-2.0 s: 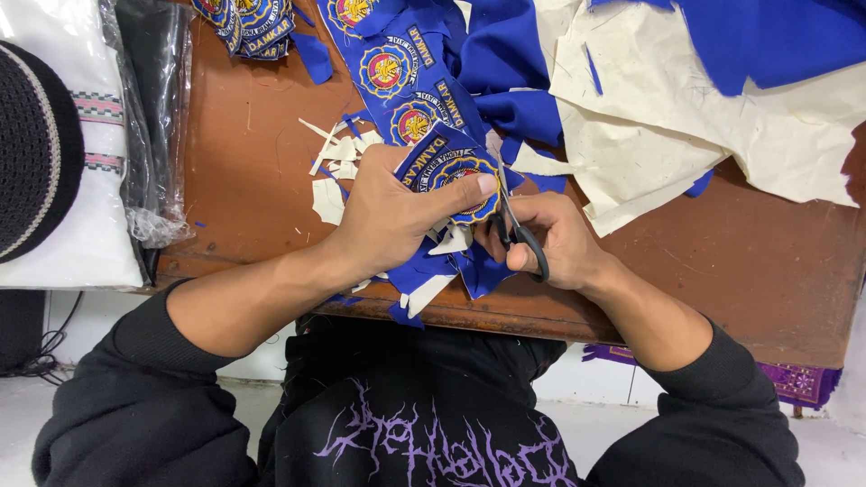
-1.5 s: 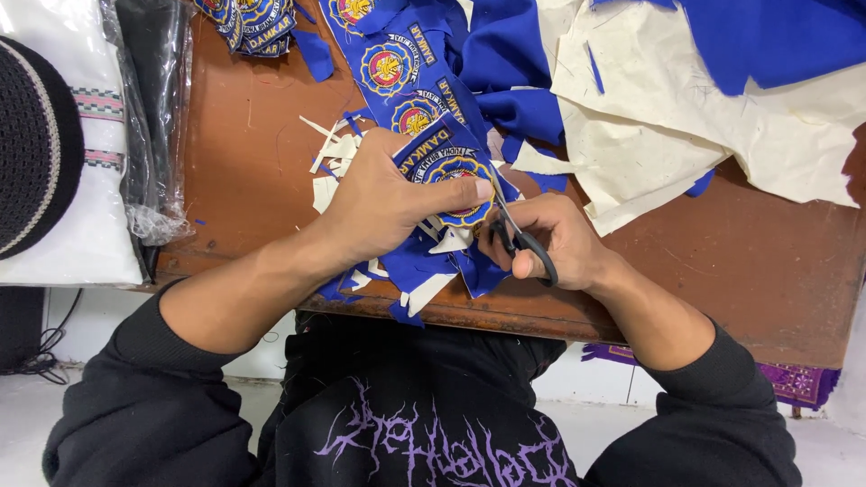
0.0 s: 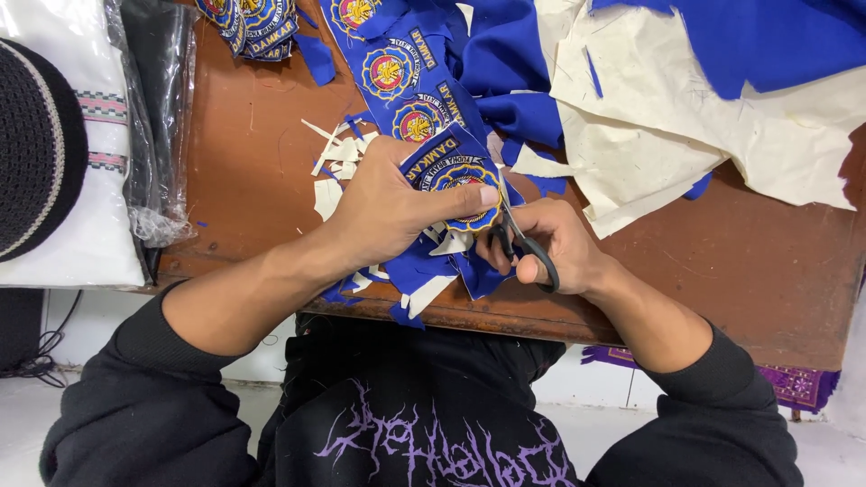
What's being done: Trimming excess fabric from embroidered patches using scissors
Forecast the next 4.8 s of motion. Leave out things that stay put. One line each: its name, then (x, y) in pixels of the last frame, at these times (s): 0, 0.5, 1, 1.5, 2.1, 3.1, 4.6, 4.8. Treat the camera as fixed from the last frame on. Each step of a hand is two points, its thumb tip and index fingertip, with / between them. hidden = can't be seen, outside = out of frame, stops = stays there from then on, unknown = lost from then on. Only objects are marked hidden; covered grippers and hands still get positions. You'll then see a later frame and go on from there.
blue embroidered DAMKAR patch: (456, 174) (456, 174) (458, 176) (463, 180) (466, 188) (463, 191) (469, 204) (471, 204)
left hand: (497, 190)/(480, 195) (496, 188)/(489, 181) (501, 188)/(485, 206) (493, 179)/(474, 196) (500, 188)/(487, 218) (493, 185)/(479, 216) (501, 193)/(484, 228) (503, 190)/(483, 233)
right hand: (524, 270)/(512, 269) (520, 273)/(508, 268) (515, 272)/(499, 265) (520, 273)/(502, 266) (520, 274)/(501, 265) (515, 274)/(503, 265) (528, 280)/(494, 261) (527, 279)/(496, 262)

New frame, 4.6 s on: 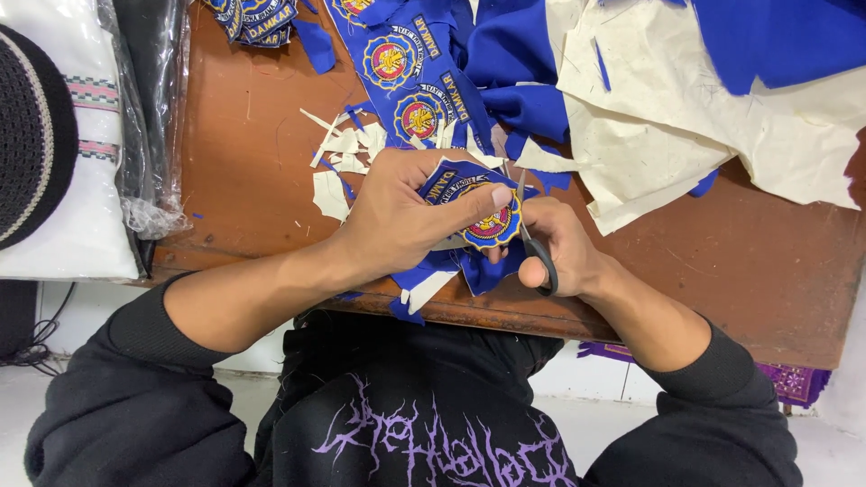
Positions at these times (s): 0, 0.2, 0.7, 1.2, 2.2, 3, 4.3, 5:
blue embroidered DAMKAR patch: (475, 200) (477, 201) (478, 203) (475, 202) (472, 197) (477, 178) (475, 182) (476, 168)
black-handled scissors: (528, 239) (529, 240) (527, 239) (525, 238) (521, 231) (573, 168) (536, 202) (556, 177)
left hand: (509, 190)/(490, 225) (511, 187)/(489, 230) (507, 188)/(477, 228) (506, 185)/(485, 223) (503, 177)/(452, 213) (496, 179)/(501, 170) (510, 181)/(514, 175) (502, 173)/(497, 164)
right hand: (533, 279)/(497, 257) (532, 278)/(499, 258) (528, 278)/(501, 259) (524, 280)/(500, 257) (514, 272)/(505, 255) (521, 170)/(525, 200) (496, 210)/(510, 209) (502, 200)/(517, 199)

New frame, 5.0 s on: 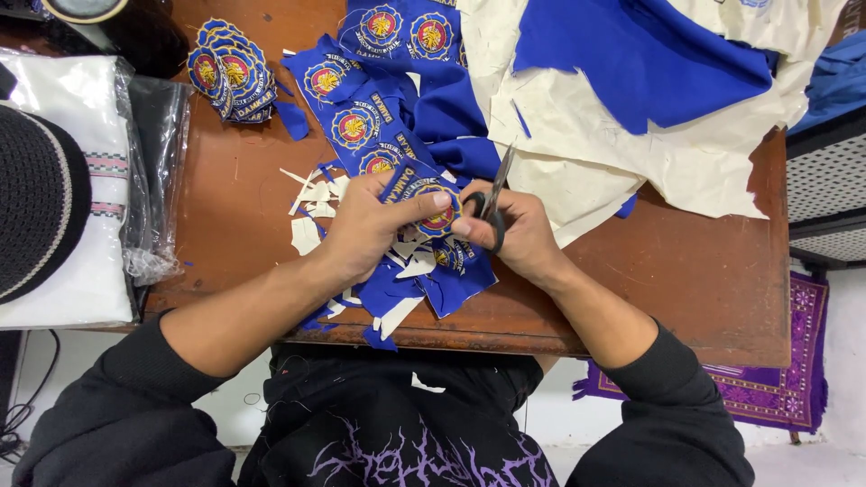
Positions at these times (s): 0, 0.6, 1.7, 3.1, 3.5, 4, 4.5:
blue embroidered DAMKAR patch: (425, 200) (432, 222) (450, 170) (423, 165) stops
black-handled scissors: (491, 203) (501, 198) (514, 192) (471, 233) stops
left hand: (445, 201)/(443, 196) (446, 231)/(446, 216) (443, 204)/(442, 204) (436, 195)/(431, 208) (435, 195)/(431, 208) (440, 196)/(438, 211) (445, 192)/(445, 207)
right hand: (450, 225)/(463, 224) (455, 212)/(464, 220) (468, 198)/(478, 202) (448, 250)/(458, 254) (453, 248)/(454, 258) (460, 256)/(457, 266) (462, 260)/(449, 265)

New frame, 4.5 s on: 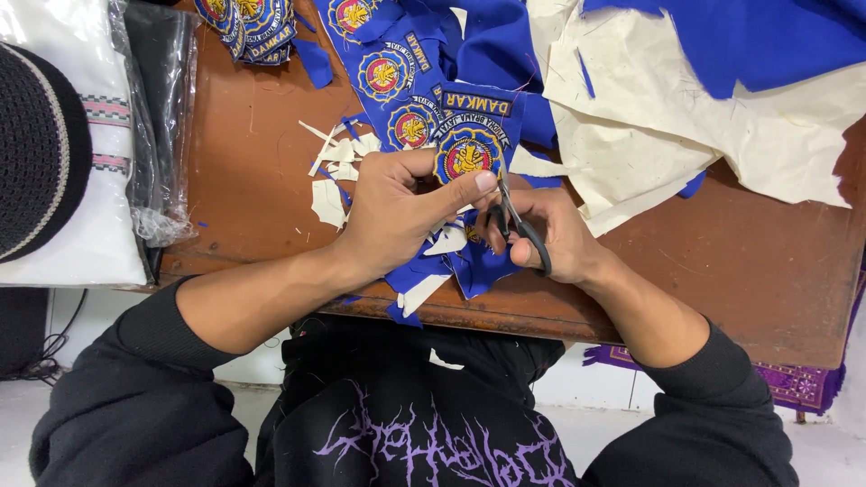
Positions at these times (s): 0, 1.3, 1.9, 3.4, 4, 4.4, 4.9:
blue embroidered DAMKAR patch: (472, 137) (469, 138) (463, 151) (461, 158) stops
left hand: (497, 170)/(493, 188) (489, 173)/(483, 189) (486, 177)/(475, 179) (478, 181)/(473, 176) (481, 180)/(472, 177) (484, 182)/(471, 189) (486, 181)/(470, 194)

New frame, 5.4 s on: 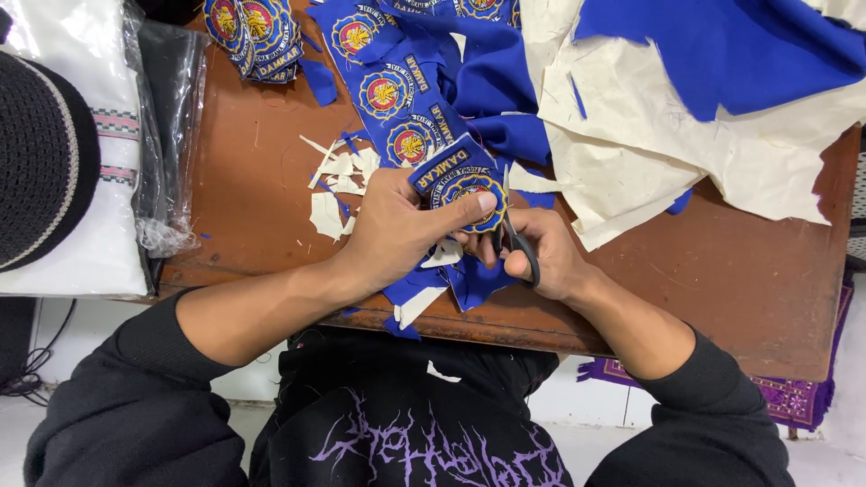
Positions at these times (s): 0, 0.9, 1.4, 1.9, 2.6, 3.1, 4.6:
left hand: (502, 200)/(496, 199) (486, 204)/(483, 196) (490, 207)/(487, 193) (487, 210)/(484, 195) (481, 211)/(479, 191) (485, 200)/(482, 189) (480, 202)/(472, 207)

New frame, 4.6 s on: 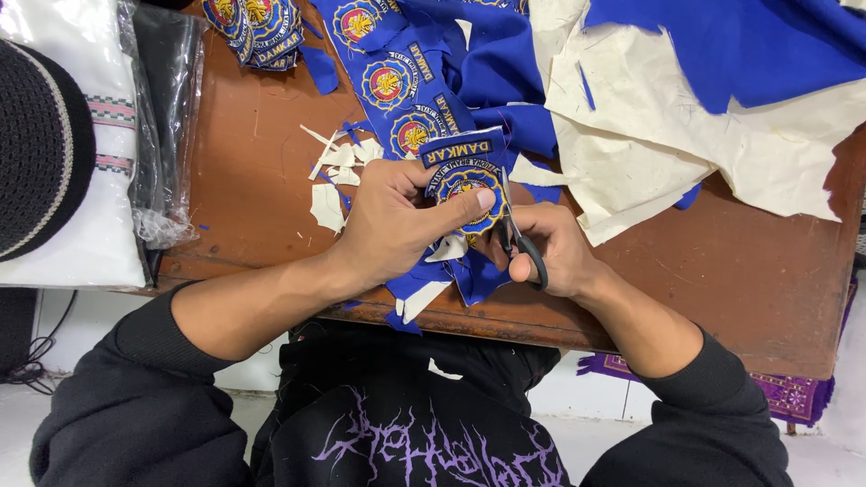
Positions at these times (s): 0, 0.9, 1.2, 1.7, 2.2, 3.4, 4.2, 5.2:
left hand: (485, 195)/(476, 200) (484, 193)/(485, 183) (491, 198)/(497, 190) (487, 198)/(492, 188) (490, 199)/(493, 190) (493, 209)/(498, 200) (509, 215)/(509, 213) (508, 210)/(506, 212)
right hand: (518, 275)/(500, 268) (519, 278)/(497, 268) (523, 279)/(492, 266) (524, 282)/(493, 268) (524, 283)/(492, 271) (532, 289)/(497, 276) (529, 284)/(491, 270) (526, 283)/(481, 267)

